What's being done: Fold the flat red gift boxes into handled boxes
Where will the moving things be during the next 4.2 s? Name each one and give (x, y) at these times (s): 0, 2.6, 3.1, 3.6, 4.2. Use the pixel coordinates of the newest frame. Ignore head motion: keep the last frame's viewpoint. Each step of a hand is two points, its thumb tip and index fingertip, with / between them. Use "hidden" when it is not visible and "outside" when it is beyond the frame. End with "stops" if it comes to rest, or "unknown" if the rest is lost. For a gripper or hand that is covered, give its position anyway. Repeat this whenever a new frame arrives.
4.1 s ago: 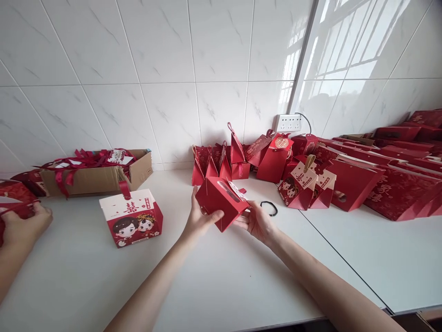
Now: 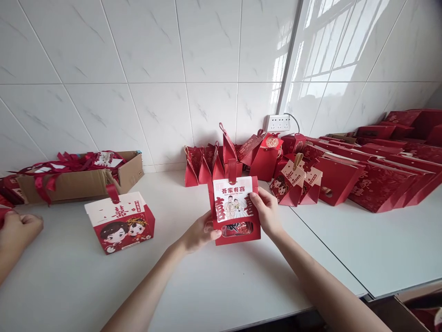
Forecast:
red gift box with window and white card: (234, 209) outside outside hidden hidden
red cartoon-couple gift box with red ribbon: (122, 222) (122, 222) (122, 222) (122, 222) (211, 222)
left hand: (225, 231)/(230, 212) (225, 229)/(224, 231) (230, 232)/(232, 237) (157, 199)/(148, 189) (193, 199)/(186, 211)
right hand: (249, 192)/(248, 200) outside unknown

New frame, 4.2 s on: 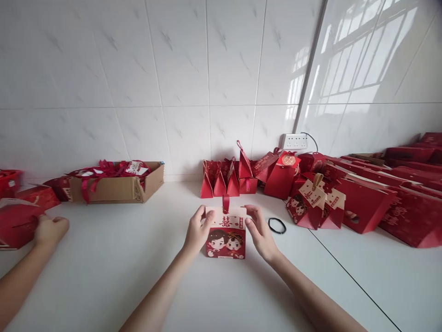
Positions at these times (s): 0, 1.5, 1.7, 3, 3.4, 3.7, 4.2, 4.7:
red cartoon-couple gift box with red ribbon: (226, 235) (233, 266) (232, 263) (234, 269) stops
left hand: (212, 210)/(205, 222) (230, 229)/(243, 227) (230, 229)/(243, 226) (229, 233)/(245, 224) (230, 232)/(244, 223) (231, 232)/(244, 226) (231, 230)/(231, 211) (231, 230)/(241, 224)
right hand: (243, 217)/(242, 212) (241, 232)/(240, 230) (241, 233)/(240, 231) (244, 231)/(243, 234) (242, 233)/(242, 234) stops

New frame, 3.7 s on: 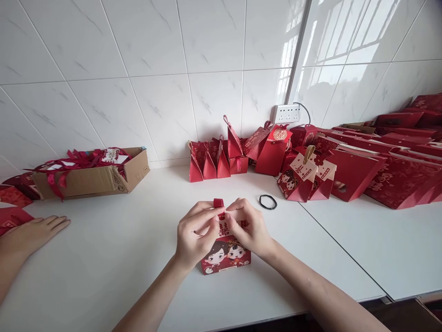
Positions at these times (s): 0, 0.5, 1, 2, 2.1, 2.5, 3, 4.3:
red cartoon-couple gift box with red ribbon: (226, 246) (225, 248) (225, 245) (224, 216) (230, 193) (234, 192) (223, 181) (227, 211)
left hand: (216, 216)/(229, 209) (216, 214)/(214, 194) (216, 214)/(225, 207) (213, 210)/(193, 184) (217, 212)/(200, 185) (223, 216)/(211, 191) (220, 213)/(208, 184) (219, 228)/(199, 190)
right hand: (227, 214)/(229, 218) (228, 214)/(230, 218) (227, 217)/(229, 219) (238, 198)/(239, 196) (250, 185)/(249, 179) (247, 189)/(248, 185) (241, 189)/(240, 191) (229, 204)/(225, 193)

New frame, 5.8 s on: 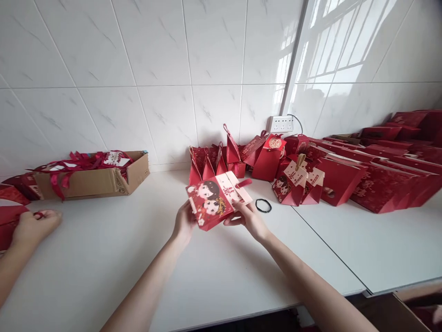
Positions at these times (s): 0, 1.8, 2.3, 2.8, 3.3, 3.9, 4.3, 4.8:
red cartoon-couple gift box with red ribbon: (217, 200) outside hidden hidden hidden hidden hidden hidden
red cartoon-couple gift box with red ribbon: (314, 186) (314, 186) (311, 186) (260, 187) (208, 234) (221, 230) (218, 237) (218, 236)
left hand: (197, 201)/(201, 200) (224, 226)/(228, 228) (219, 225)/(225, 228) (216, 213)/(219, 207) (215, 211)/(214, 193) (216, 210)/(215, 213) (211, 209)/(215, 209) (211, 212)/(221, 204)
right hand: (230, 198)/(226, 199) outside (314, 175)/(316, 176) (287, 181)/(287, 181) (212, 212)/(211, 208) (228, 201)/(226, 206) (224, 212)/(221, 213) (227, 214)/(217, 212)

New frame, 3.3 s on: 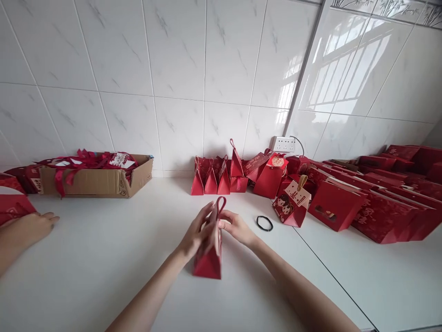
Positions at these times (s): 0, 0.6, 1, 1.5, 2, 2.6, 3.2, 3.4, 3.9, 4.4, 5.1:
red cartoon-couple gift box with red ribbon: (210, 247) (225, 244) (222, 252) (222, 250) (223, 252) (224, 252) (223, 252) (224, 253) (223, 252) (226, 253) (227, 254)
left hand: (219, 223)/(217, 204) (219, 223)/(218, 225) (215, 220)/(220, 221) (216, 223)/(227, 216) (216, 225)/(228, 215) (219, 225)/(230, 217) (217, 224)/(223, 212) (218, 224)/(214, 203) (220, 225)/(221, 228) (223, 229)/(226, 232) (226, 228)/(225, 229)
right hand: (215, 223)/(213, 219) (234, 214)/(230, 219) (228, 225)/(225, 226) (231, 228)/(222, 225) (231, 227)/(224, 225) (232, 228)/(228, 230) (228, 223)/(227, 225) (228, 225)/(228, 226) (227, 225)/(230, 228) (228, 224)/(225, 225) (231, 226)/(226, 224)

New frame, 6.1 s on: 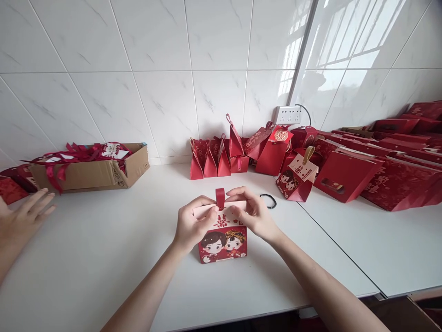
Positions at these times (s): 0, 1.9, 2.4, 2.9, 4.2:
red cartoon-couple gift box with red ribbon: (222, 233) (217, 199) (226, 192) (226, 219) (224, 193)
left hand: (220, 207)/(217, 212) (192, 189)/(194, 200) (187, 184)/(202, 185) (222, 207)/(220, 207) (208, 201)/(193, 184)
right hand: (227, 209)/(226, 199) (235, 195)/(233, 193) (243, 181)/(244, 183) (232, 195)/(232, 195) (243, 185)/(239, 186)

